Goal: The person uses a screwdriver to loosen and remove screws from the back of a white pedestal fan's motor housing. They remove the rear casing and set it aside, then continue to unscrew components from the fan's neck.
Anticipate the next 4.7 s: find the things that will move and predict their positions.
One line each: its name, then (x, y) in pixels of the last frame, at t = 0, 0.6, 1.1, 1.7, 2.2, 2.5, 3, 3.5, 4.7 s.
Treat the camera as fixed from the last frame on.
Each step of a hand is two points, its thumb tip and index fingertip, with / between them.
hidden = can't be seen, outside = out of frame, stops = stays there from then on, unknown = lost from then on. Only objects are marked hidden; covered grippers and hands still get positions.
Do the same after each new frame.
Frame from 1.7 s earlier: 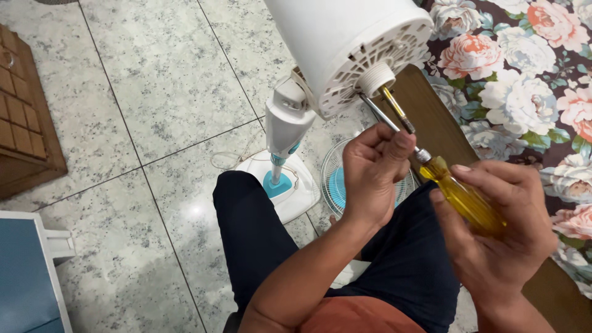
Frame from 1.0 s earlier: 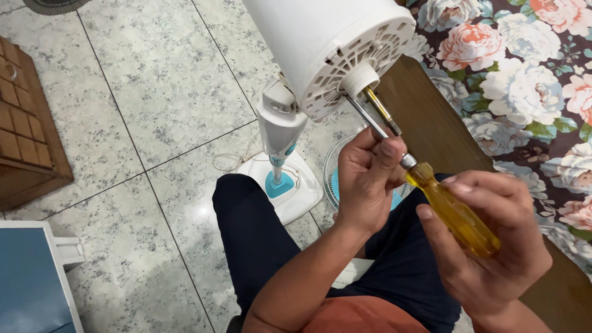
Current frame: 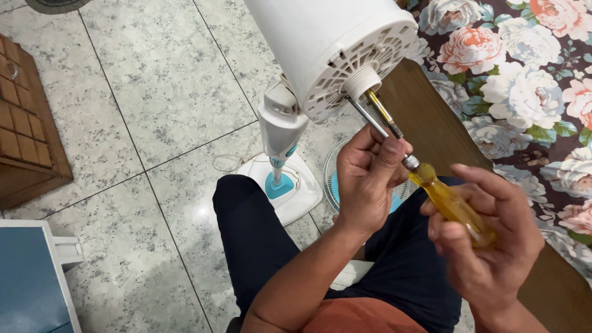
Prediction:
yellow-handled screwdriver: (425, 175) (425, 177) (426, 175) (439, 193) (507, 183) (468, 145) (462, 140) (461, 137) (470, 128)
left hand: (395, 143)/(398, 154) (388, 140)/(405, 159) (349, 111)/(390, 99) (345, 120)/(368, 133) (354, 145)/(372, 170) (243, 100)/(271, 135) (216, 13)/(250, 8) outside/(263, 45) (248, 22)/(294, 19)
right hand: (449, 219)/(465, 174) (424, 206)/(449, 176) (434, 192)/(441, 170) (452, 209)/(456, 186) (524, 203)/(525, 174) (495, 167)/(494, 137) (484, 159)/(482, 130) (482, 156)/(481, 127) (470, 142)/(441, 82)

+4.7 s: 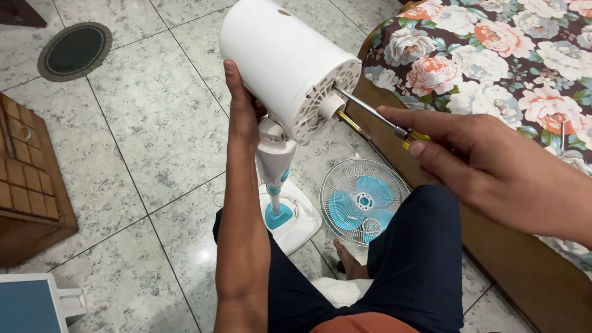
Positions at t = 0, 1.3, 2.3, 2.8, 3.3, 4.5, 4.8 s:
yellow-handled screwdriver: (412, 139) (417, 122) (428, 112) (422, 115) (428, 121) (436, 118) (432, 128)
left hand: (232, 77)/(270, 69) (380, 140)/(405, 143) (400, 112)/(427, 136) (401, 116)/(437, 129) (417, 107)/(436, 139) (418, 111)/(435, 135) (406, 113)/(428, 145)
right hand: (412, 149)/(385, 106) (445, 147)/(425, 94) (461, 146)/(455, 114) (460, 166)/(470, 109) (456, 180)/(461, 114) (473, 152)/(490, 99) (462, 159)/(460, 128)

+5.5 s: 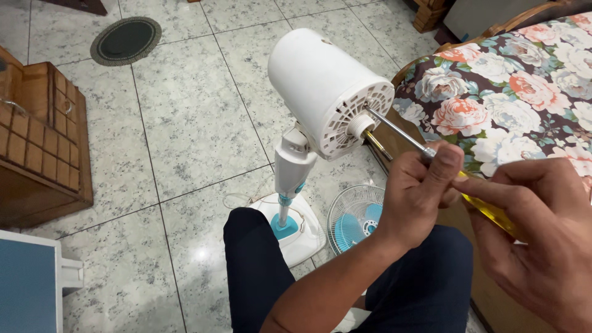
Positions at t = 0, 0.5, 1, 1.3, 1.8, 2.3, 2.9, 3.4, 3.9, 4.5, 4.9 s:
yellow-handled screwdriver: (451, 170) (455, 165) (462, 160) (456, 176) (460, 174) (461, 171) (464, 175) (435, 175) (434, 154) (414, 140) (399, 159)
left hand: (448, 151)/(448, 190) (448, 155)/(461, 172) (434, 159)/(458, 168) (449, 156)/(457, 185) (455, 156)/(456, 195) (444, 156)/(447, 192) (456, 164)/(462, 171) (396, 157)/(389, 154) (365, 122)/(368, 104) (368, 118)/(367, 105) (359, 119)/(365, 103)
right hand: (471, 206)/(475, 175) (476, 202)/(489, 179) (495, 195)/(505, 172) (458, 213)/(471, 175) (466, 200)/(502, 168) (465, 196)/(499, 173) (460, 193)/(491, 160) (448, 185)/(444, 163) (437, 157)/(423, 130) (409, 144)/(408, 118) (395, 162)/(393, 141)

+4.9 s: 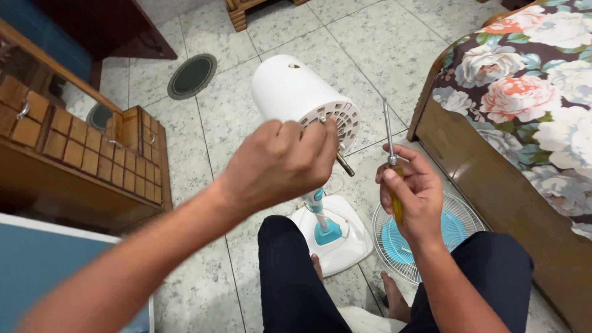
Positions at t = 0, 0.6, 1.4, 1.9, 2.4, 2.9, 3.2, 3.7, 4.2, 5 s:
yellow-handled screwdriver: (393, 167) (394, 174) (392, 175) (391, 174) (390, 175) (390, 175) (380, 165) (368, 152) (371, 154) (405, 176)
left hand: (321, 138)/(324, 122) (309, 146)/(290, 134) (317, 145)/(291, 124) (336, 139)/(310, 124) (320, 145)/(310, 139) (320, 146)/(315, 136) (331, 141)/(318, 130) (337, 141)/(326, 127) (336, 136)/(330, 131) (356, 138)/(352, 132)
right hand: (388, 172)/(387, 148) (389, 178)/(387, 156) (387, 178)/(385, 156) (387, 179)/(385, 156) (386, 179)/(384, 157) (386, 180)/(383, 157) (367, 169)/(375, 150) (332, 162)/(352, 143) (342, 163)/(357, 143) (389, 173)/(394, 169)

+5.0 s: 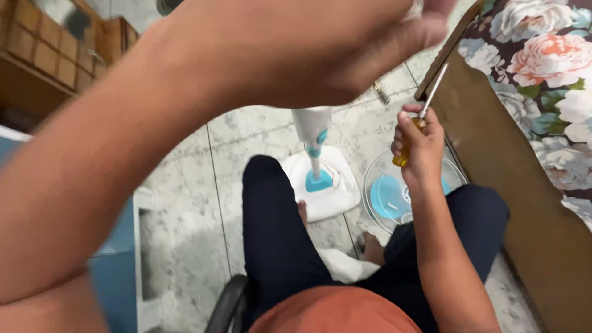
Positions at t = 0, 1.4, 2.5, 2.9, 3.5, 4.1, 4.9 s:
yellow-handled screwdriver: (418, 122) (340, 233) (313, 198) (337, 185) (333, 197) (328, 210) (349, 223)
small metal screws: hidden (279, 196) (292, 193) (300, 200) (310, 210) hidden hidden
left hand: (402, 36)/(395, 31) (269, 193)/(287, 188) (281, 188)/(300, 184) (294, 179)/(304, 188) (307, 192)/(319, 206) (328, 188)/(337, 207) (351, 203)/(357, 221)
right hand: (402, 117)/(407, 114) (335, 231)/(340, 233) (309, 203)/(313, 203) (325, 194)/(327, 193) (324, 203)/(328, 190) (339, 193)/(332, 202) (339, 198)/(331, 200)

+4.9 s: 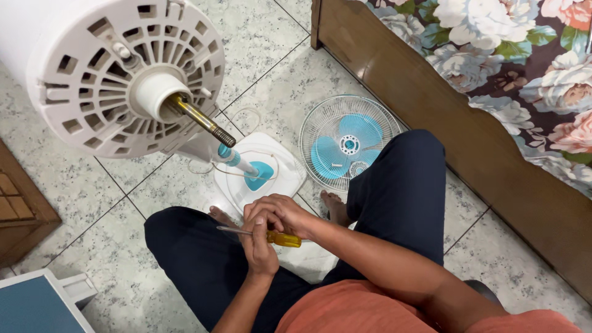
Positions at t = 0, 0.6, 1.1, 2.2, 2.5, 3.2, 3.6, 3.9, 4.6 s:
yellow-handled screwdriver: (267, 237) (262, 239) (283, 242) (292, 254) (309, 269) (252, 275) (259, 314) (255, 321) (250, 326)
spare metal screwdriver shaft: outside outside outside outside (588, 18) (427, 143) (269, 266) (239, 291) (258, 294)
left hand: (259, 215)/(278, 228) (261, 220)/(283, 219) (256, 215)/(276, 230) (296, 246)/(299, 240) (314, 274)/(320, 259) (262, 289)/(257, 270) (257, 328)/(271, 308) outside outside/(268, 332)
right hand: (263, 200)/(255, 206) (260, 198)/(251, 205) (417, 79)/(418, 79) outside outside unknown

